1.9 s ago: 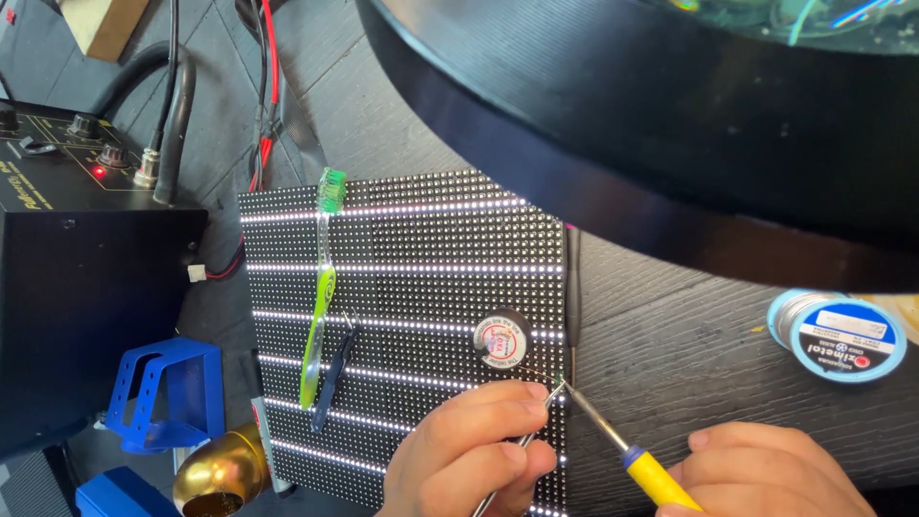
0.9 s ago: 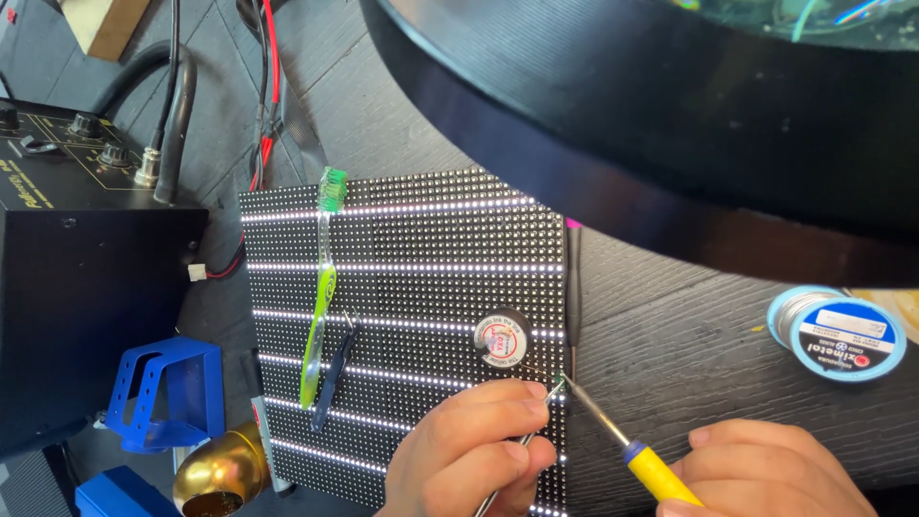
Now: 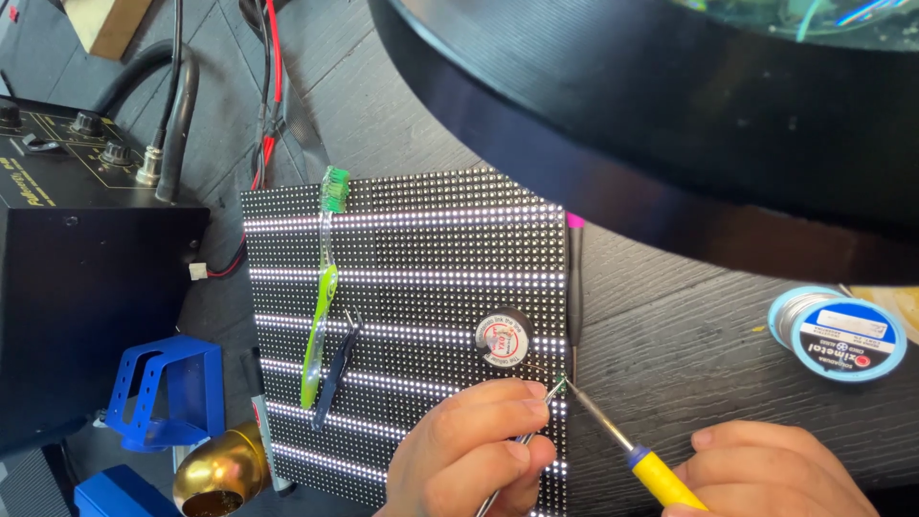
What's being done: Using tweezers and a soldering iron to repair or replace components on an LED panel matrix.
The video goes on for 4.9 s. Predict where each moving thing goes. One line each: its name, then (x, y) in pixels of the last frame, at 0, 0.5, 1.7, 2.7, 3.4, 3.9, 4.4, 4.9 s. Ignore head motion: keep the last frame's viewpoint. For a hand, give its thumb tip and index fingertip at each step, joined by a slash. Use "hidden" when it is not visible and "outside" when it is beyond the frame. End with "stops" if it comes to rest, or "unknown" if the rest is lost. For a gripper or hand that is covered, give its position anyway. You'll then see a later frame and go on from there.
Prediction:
left hand: (541, 455)/(518, 453) (539, 452)/(517, 450) (535, 444)/(511, 445) stops
right hand: outside/(672, 507) outside/(675, 504) outside/(692, 504) outside/(690, 506) outside/(678, 504) stops

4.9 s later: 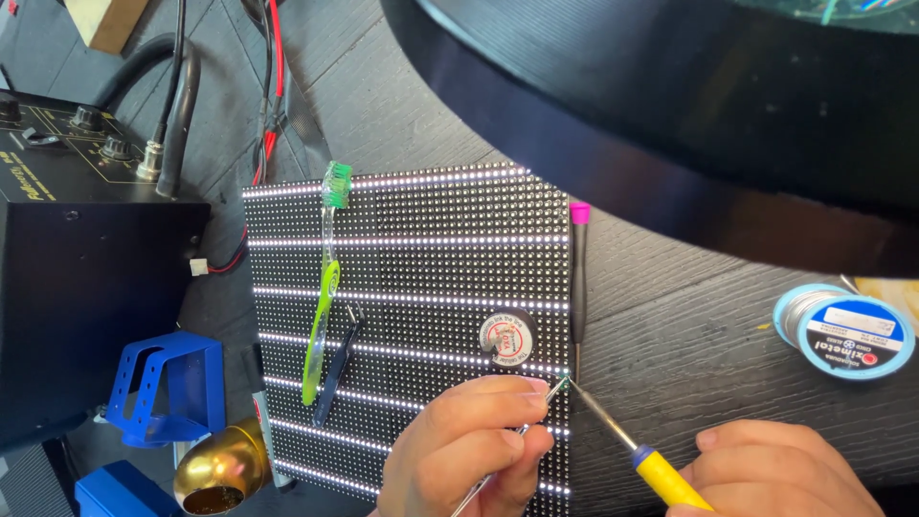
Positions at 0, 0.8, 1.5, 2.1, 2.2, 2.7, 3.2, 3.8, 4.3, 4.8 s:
soldering iron with yellow and blue handle: (662, 477) (662, 479) (665, 480) (666, 479) (668, 480) (672, 484) outside hidden hidden hidden
silver curved tweezers: (500, 458) (493, 459) (495, 459) (497, 459) (498, 461) (497, 466) (331, 488) (398, 295) (393, 329) (393, 329)
blue spool of solder wire: (843, 332) (843, 332) (843, 332) (843, 332) (843, 332) (843, 332) (843, 332) (843, 332) (843, 332) outside
left hand: (535, 440)/(514, 448) (540, 440)/(510, 444) (540, 440)/(516, 442) (540, 440)/(515, 446) (541, 439)/(515, 444) (538, 446)/(512, 451) outside (430, 429)/(410, 431) outside unknown
right hand: outside/(678, 505) outside/(683, 505) outside/(686, 505) outside/(686, 506) outside/(683, 509) outside/(692, 511) outside unknown

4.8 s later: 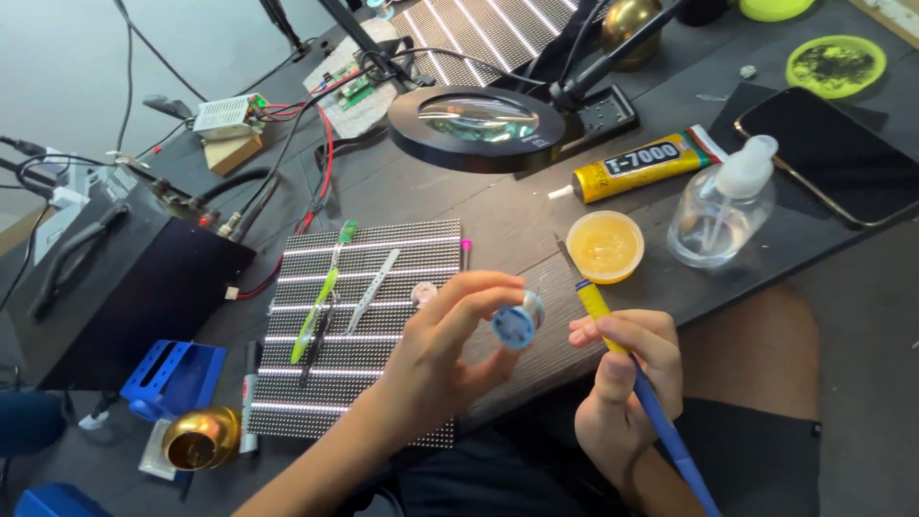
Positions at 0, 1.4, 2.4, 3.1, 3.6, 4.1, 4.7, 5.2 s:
soldering iron with yellow and blue handle: (610, 333) (505, 367) (516, 412) (511, 403) (521, 422) (524, 427) (515, 408) (523, 425)
blue spool of solder wire: (517, 320) (393, 331) (403, 332) (403, 331) (405, 329) stops
left hand: (517, 338)/(520, 302) (419, 283)/(405, 286) (426, 292)/(413, 291) stops
right hand: (619, 355)/(605, 328) (523, 390)/(511, 379) (547, 429)/(540, 426) (539, 417)/(532, 418) (547, 444)/(542, 441) (547, 449)/(545, 447) (538, 429)/(538, 430) (547, 447)/(543, 446)

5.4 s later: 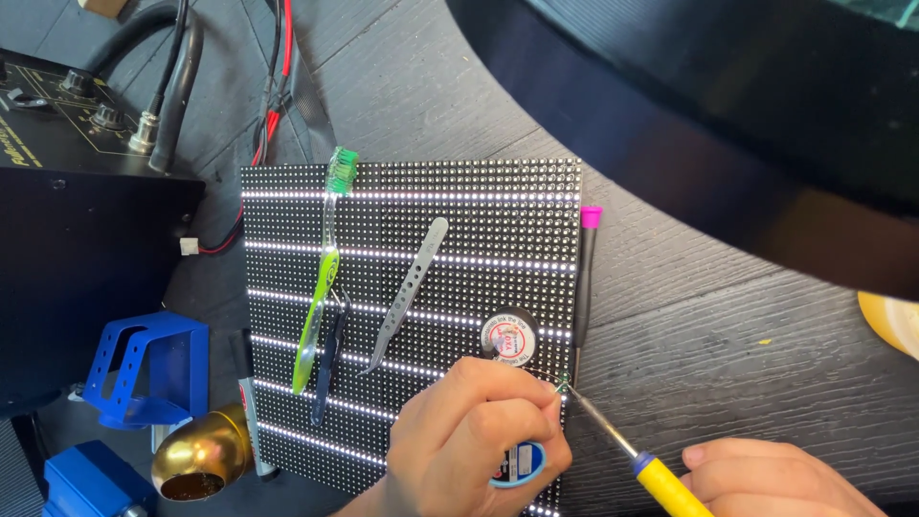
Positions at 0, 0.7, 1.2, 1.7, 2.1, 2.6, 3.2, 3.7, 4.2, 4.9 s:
soldering iron with yellow and blue handle: (663, 485) (663, 485) (663, 485) (663, 485) (663, 484) (667, 488) (680, 499) outside outside (670, 487)
silver curved tweezers: (408, 293) (408, 293) (408, 293) (408, 293) (408, 293) (408, 293) (408, 293) (408, 293) (261, 448) (453, 411)
blue spool of solder wire: (515, 460) (512, 460) (514, 460) (514, 460) (507, 458) (478, 455) (325, 290) (352, 273) stops
left hand: (567, 405)/(544, 423) (561, 404)/(542, 424) (565, 405)/(541, 426) (567, 407)/(544, 422) (562, 401)/(543, 420) (542, 403)/(513, 429) (342, 319)/(298, 280) (393, 365)/(351, 339) (307, 467)/(354, 475) (502, 400)/(488, 396)

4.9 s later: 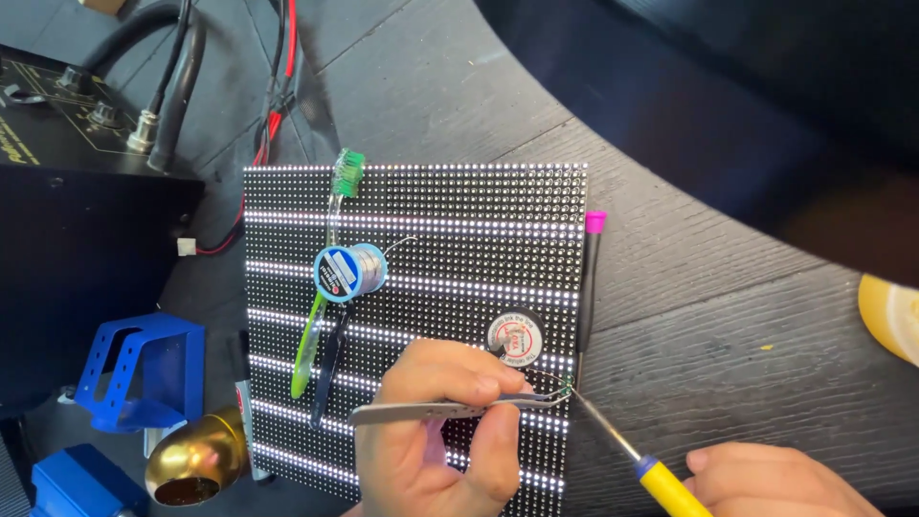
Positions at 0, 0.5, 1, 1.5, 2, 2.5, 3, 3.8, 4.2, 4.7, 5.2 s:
left hand: (504, 398)/(490, 393) (511, 391)/(499, 383) (510, 386)/(498, 381) (512, 384)/(498, 380) (511, 381)/(501, 381) (517, 388)/(503, 385) (513, 388)/(504, 383) (516, 385)/(505, 387) (512, 390)/(503, 387) stops

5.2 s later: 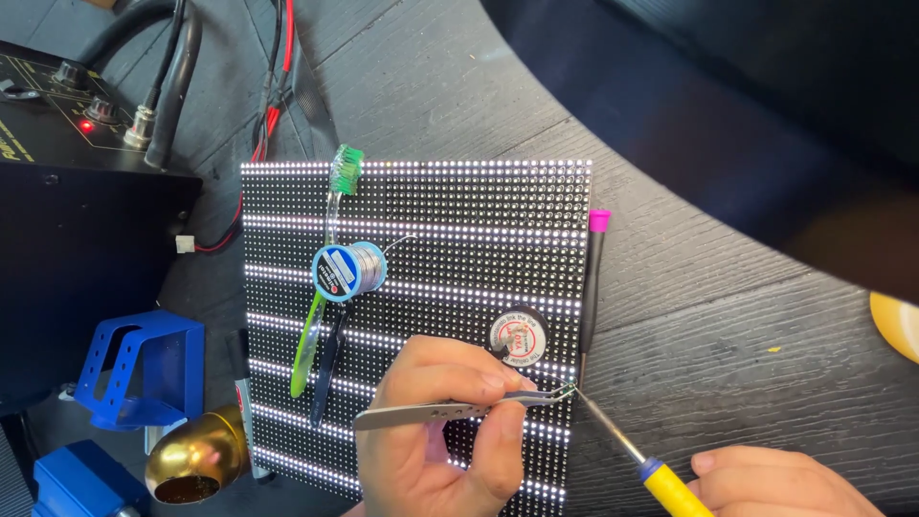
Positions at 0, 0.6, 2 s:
silver curved tweezers: (454, 411) (395, 422) (370, 398)
blue spool of solder wire: (349, 270) (349, 270) (306, 342)
left hand: (506, 399)/(498, 394) (472, 440)/(450, 375) (324, 363)/(284, 291)

